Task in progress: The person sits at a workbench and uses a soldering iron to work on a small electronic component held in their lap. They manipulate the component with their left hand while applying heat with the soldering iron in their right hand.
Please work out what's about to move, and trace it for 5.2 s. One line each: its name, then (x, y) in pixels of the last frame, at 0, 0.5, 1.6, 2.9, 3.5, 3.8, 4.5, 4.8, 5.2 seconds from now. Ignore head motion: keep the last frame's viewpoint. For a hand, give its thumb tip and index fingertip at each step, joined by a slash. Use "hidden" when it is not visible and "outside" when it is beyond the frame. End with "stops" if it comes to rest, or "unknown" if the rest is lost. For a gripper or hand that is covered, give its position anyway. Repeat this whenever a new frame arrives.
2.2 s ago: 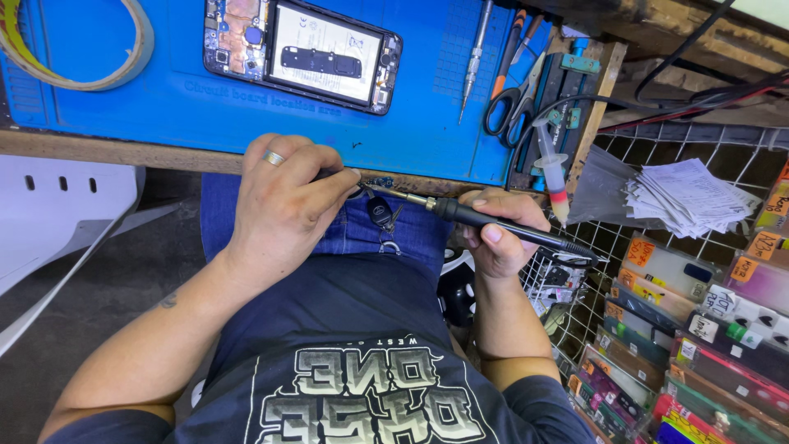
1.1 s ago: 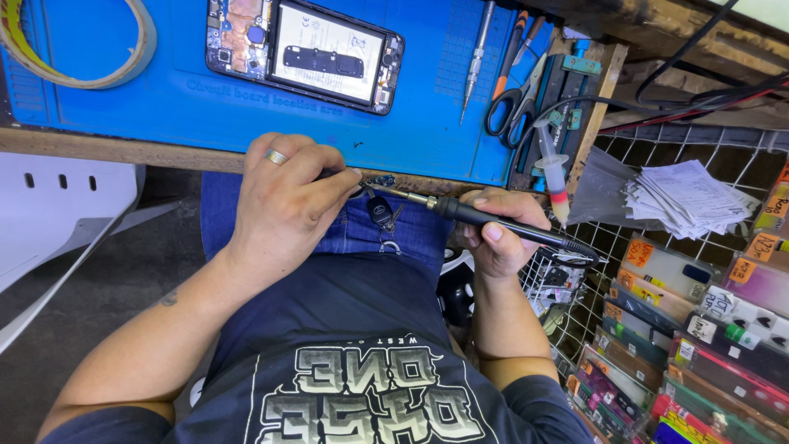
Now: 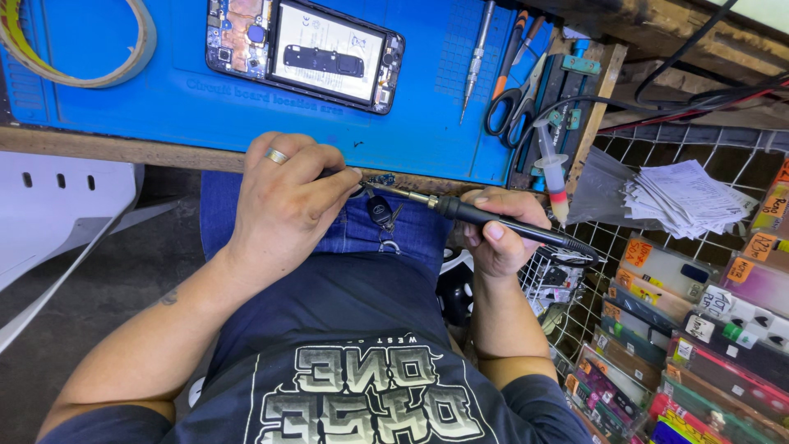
black soldering iron: (475, 216) (476, 214) (465, 171) (504, 174) (490, 229) (484, 236) (477, 238) stops
small dark circuit board: (377, 179) (376, 178) (416, 206) (381, 199) (371, 189) stops
left hand: (353, 188)/(354, 180) (352, 188)/(354, 179) (399, 230)/(397, 219) (373, 206)/(372, 184) (363, 198)/(357, 183) (363, 198)/(358, 180) stops
right hand: (494, 226)/(488, 202) (496, 224)/(489, 201) (431, 209)/(458, 187) (517, 219)/(515, 168) (502, 245)/(508, 222) (490, 249)/(492, 224) (477, 253)/(475, 226) stops

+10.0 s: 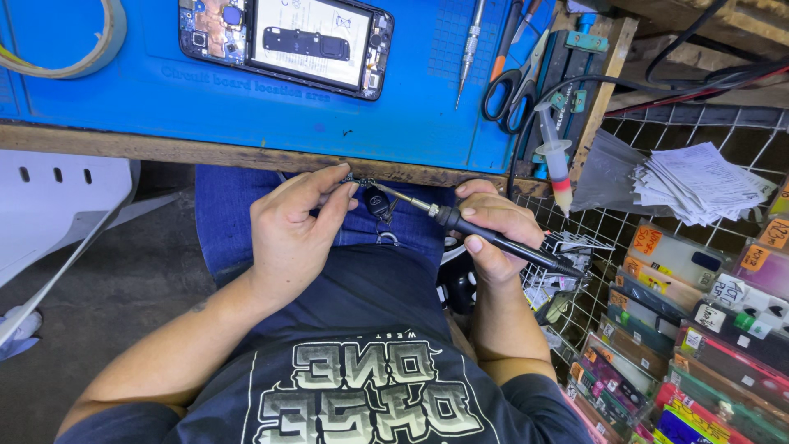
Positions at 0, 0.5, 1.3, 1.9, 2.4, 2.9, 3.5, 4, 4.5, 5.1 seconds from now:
black soldering iron: (471, 228) (470, 229) (488, 224) (492, 214) (481, 222) stops
right hand: (469, 242)/(468, 215) (469, 243)/(468, 216) (494, 238)/(494, 209) (494, 233)/(501, 205) (483, 235)/(486, 210) (475, 236)/(478, 210) stops

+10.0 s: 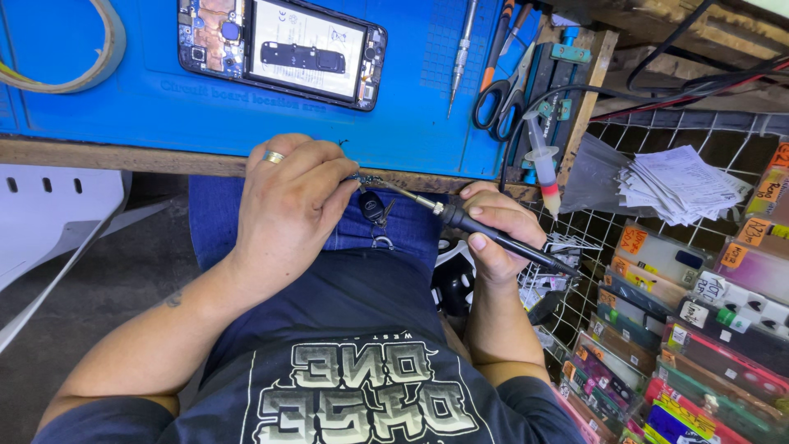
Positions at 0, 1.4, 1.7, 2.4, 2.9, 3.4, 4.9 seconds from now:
black soldering iron: (472, 224) (477, 222) (506, 204) (509, 187) (518, 189) (513, 186) (550, 177)
small dark circuit board: (369, 179) (369, 178) (359, 161) (398, 143) (393, 140) (393, 140) hidden
left hand: (352, 189)/(352, 171) (353, 187)/(352, 171) (342, 171)/(337, 155) (386, 152)/(390, 125) (344, 151)/(345, 144) (353, 160)/(345, 157) (422, 160)/(413, 159)
right hand: (475, 238)/(479, 214) (481, 236)/(484, 209) (513, 224)/(517, 194) (511, 203)/(523, 177) (525, 208)/(536, 178) (519, 205)/(530, 177) (559, 201)/(568, 172)

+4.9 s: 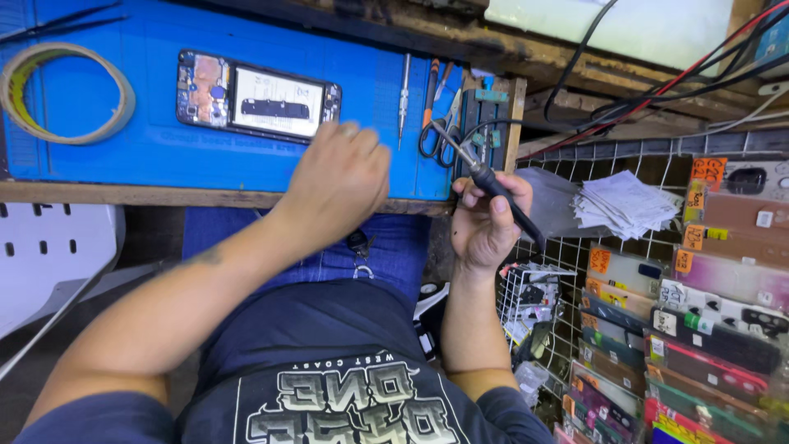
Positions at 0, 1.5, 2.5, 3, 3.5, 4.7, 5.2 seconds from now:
black soldering iron: (488, 183) (458, 185) (434, 190) stops
left hand: (376, 177)/(368, 177) (333, 175)/(331, 158) (318, 171)/(314, 158) (319, 172)/(315, 159) (317, 173)/(313, 160) (319, 160)/(318, 150) (320, 164)/(317, 155)
right hand: (498, 201)/(503, 177) (463, 199)/(482, 182) (439, 198)/(453, 187) stops

